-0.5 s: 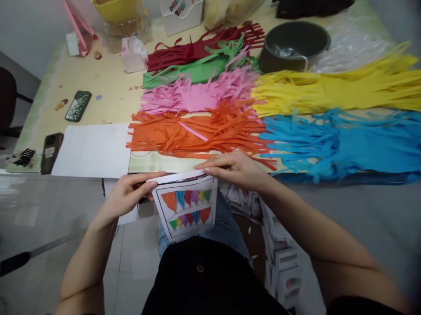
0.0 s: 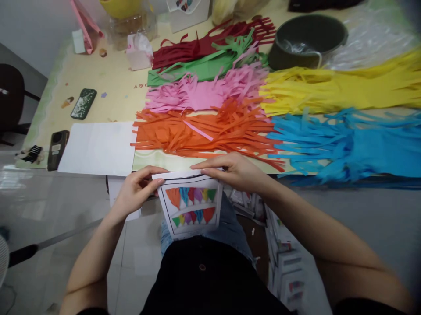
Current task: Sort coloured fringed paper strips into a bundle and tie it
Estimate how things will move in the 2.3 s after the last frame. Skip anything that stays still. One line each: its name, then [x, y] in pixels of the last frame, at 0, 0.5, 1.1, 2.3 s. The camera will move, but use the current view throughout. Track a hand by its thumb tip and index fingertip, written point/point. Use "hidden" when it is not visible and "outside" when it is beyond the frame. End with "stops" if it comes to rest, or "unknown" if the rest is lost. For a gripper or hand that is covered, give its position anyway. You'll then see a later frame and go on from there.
left hand: [166, 180]/[168, 174] [163, 179]/[161, 179] [165, 176]/[166, 172] [164, 181]/[163, 177]
right hand: [201, 172]/[189, 171] [199, 173]/[190, 171] [197, 170]/[187, 170] [178, 177]/[166, 178]

